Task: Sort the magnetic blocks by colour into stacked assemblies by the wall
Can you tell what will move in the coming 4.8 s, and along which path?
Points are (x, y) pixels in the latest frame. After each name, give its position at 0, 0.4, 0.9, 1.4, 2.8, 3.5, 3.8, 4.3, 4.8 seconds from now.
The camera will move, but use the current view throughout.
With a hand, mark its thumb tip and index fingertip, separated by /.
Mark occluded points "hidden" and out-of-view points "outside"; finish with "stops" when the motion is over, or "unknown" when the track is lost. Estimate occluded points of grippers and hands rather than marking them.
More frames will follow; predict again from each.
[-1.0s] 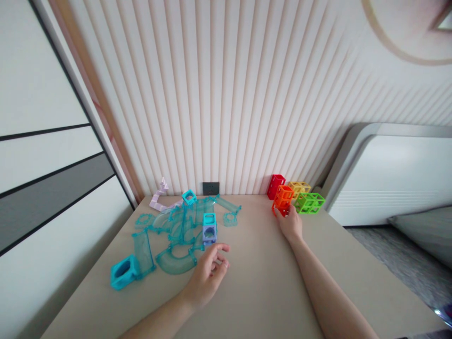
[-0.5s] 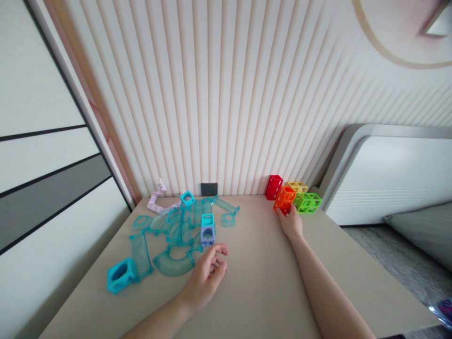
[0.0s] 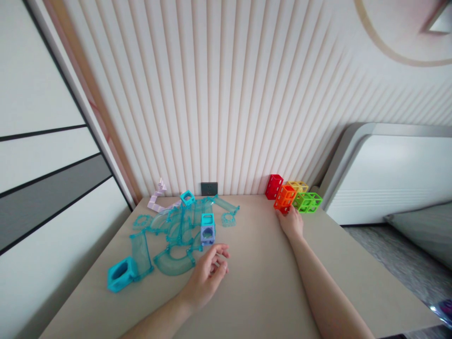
periwinkle blue cube block: (208, 234) (208, 234) (208, 234) (208, 235) (213, 234) (222, 231) (219, 239) (224, 244) (225, 243)
turquoise cube block: (208, 219) (208, 219) (208, 219) (208, 219) (213, 219) (216, 218) (209, 227) (209, 237) (210, 237)
left hand: (227, 260)/(229, 250) (227, 260)/(229, 251) (220, 260)/(228, 253) (207, 242)/(207, 226) (205, 242)/(210, 224) (210, 247)/(214, 225) (205, 236)/(198, 220) (210, 238)/(208, 228) (209, 238)/(209, 229)
right hand: (278, 210)/(286, 206) (277, 210)/(288, 204) (260, 215)/(259, 203) (218, 235)/(214, 225) (218, 243)/(214, 233) (224, 234)/(222, 227) (222, 242)/(220, 233) (226, 241)/(221, 238) (227, 239)/(222, 236)

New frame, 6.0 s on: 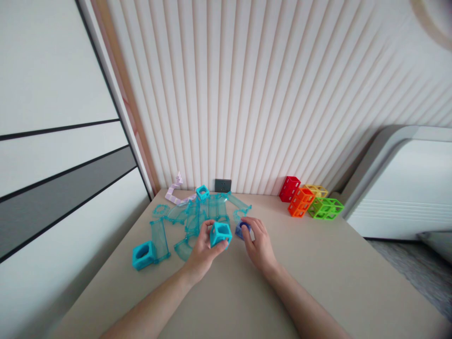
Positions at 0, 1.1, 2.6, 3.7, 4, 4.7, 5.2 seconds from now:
turquoise cube block: (220, 234) (235, 236) (232, 238) (242, 235) (234, 242) (240, 236) (228, 230)
turquoise cube block: (144, 255) (144, 255) (153, 254) (227, 224) (220, 231) (233, 256) (223, 248)
left hand: (226, 239)/(216, 225) (164, 246)/(167, 237) (153, 259)/(166, 246) (221, 225)/(224, 214) (221, 233)/(220, 220) (234, 255)/(235, 230) (222, 236)/(229, 227)
right hand: (243, 226)/(239, 221) (237, 242)/(235, 246) (234, 245)/(232, 247) (246, 238)/(244, 230) (235, 246)/(232, 243) (246, 235)/(244, 226) (236, 240)/(236, 220)

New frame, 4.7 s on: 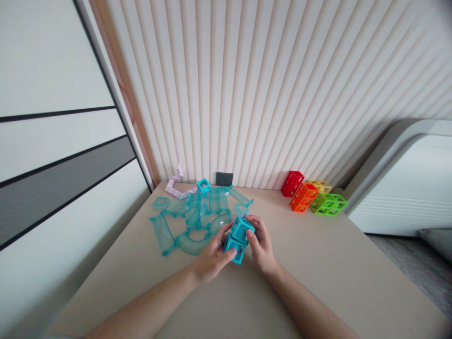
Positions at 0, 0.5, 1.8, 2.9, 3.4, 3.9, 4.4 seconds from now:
turquoise cube block: (242, 231) (230, 224) (227, 223) (228, 223) (229, 223) (223, 224) (224, 226)
turquoise cube block: (235, 250) (224, 241) (226, 242) (228, 240) (229, 240) (219, 245) (218, 247)
left hand: (237, 250)/(237, 224) (225, 230)/(230, 221) (227, 230)/(229, 218) (229, 234)/(228, 217) (229, 234)/(230, 220) (219, 232)/(222, 223) (220, 233)/(223, 225)
right hand: (249, 229)/(246, 220) (238, 234)/(238, 214) (235, 235)/(225, 225) (234, 235)/(229, 229) (237, 235)/(230, 228) (201, 190)/(205, 176) (204, 180)/(208, 174)

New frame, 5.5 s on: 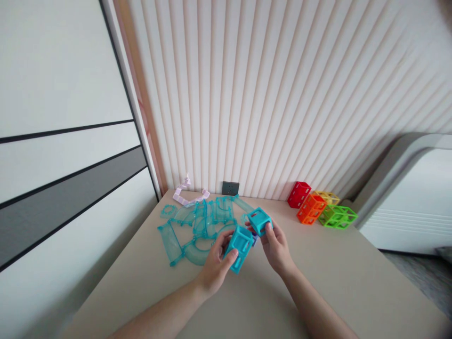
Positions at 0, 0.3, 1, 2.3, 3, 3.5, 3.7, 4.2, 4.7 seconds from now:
turquoise cube block: (259, 221) (256, 225) (244, 225) (237, 230) (238, 229) (239, 228) (239, 228) (242, 226) (237, 221)
left hand: (237, 247)/(237, 232) (240, 250)/(238, 235) (238, 246)/(235, 233) (234, 243)/(232, 230) (233, 241)/(231, 229) (233, 238)/(234, 229) (233, 238)/(235, 229) (237, 245)/(232, 225) (231, 241)/(229, 224)
right hand: (267, 223)/(257, 210) (263, 226)/(255, 213) (246, 234)/(245, 217) (242, 247)/(240, 232) (241, 243)/(237, 231) (241, 240)/(237, 231) (242, 241)/(238, 231) (246, 235)/(240, 229) (232, 250)/(237, 226)

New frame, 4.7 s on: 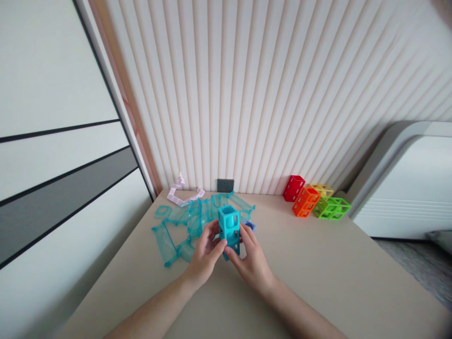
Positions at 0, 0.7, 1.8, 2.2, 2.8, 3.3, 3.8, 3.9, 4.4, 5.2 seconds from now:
periwinkle blue cube block: (250, 227) (250, 227) (250, 227) (250, 227) (250, 227) (250, 231) (246, 246) (245, 247) (248, 251) (249, 244)
turquoise cube block: (231, 236) (314, 214) (320, 222) stops
turquoise cube block: (232, 251) (307, 222) (312, 229) stops
turquoise cube block: (229, 218) (323, 206) (328, 215) stops
left hand: (224, 238)/(222, 221) (237, 258)/(243, 248) (238, 260)/(242, 248) (238, 262)/(242, 249) (239, 262)/(243, 249) (239, 261)/(243, 247) (238, 251)/(241, 237) (239, 251)/(242, 240) (243, 260)/(237, 260) (238, 255)/(245, 256)
right hand: (226, 248)/(230, 223) (306, 218)/(320, 213) (311, 227)/(326, 219) (311, 226)/(324, 219) (303, 233)/(306, 222) (252, 234)/(249, 224) (255, 242)/(243, 236) (253, 244)/(241, 236) (257, 251)/(246, 232) (251, 256)/(247, 231)

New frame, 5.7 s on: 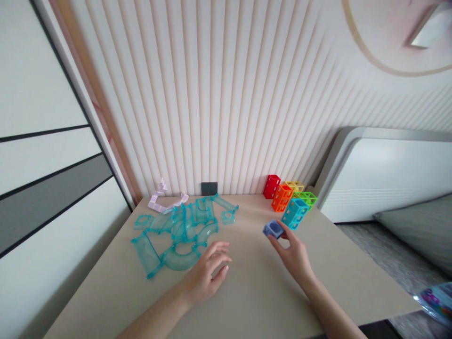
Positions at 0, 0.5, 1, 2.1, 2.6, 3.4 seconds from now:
periwinkle blue cube block: (274, 231) (305, 245) stops
left hand: (224, 267)/(232, 265) (225, 269)/(231, 272) (226, 270)/(232, 273) (226, 271)/(234, 274) (228, 274)/(234, 275) (230, 275)/(236, 277)
right hand: (270, 236)/(275, 223) (298, 242)/(306, 237) (298, 243)/(309, 235) (267, 250)/(262, 239) (217, 228)/(213, 220) (219, 235)/(213, 227)

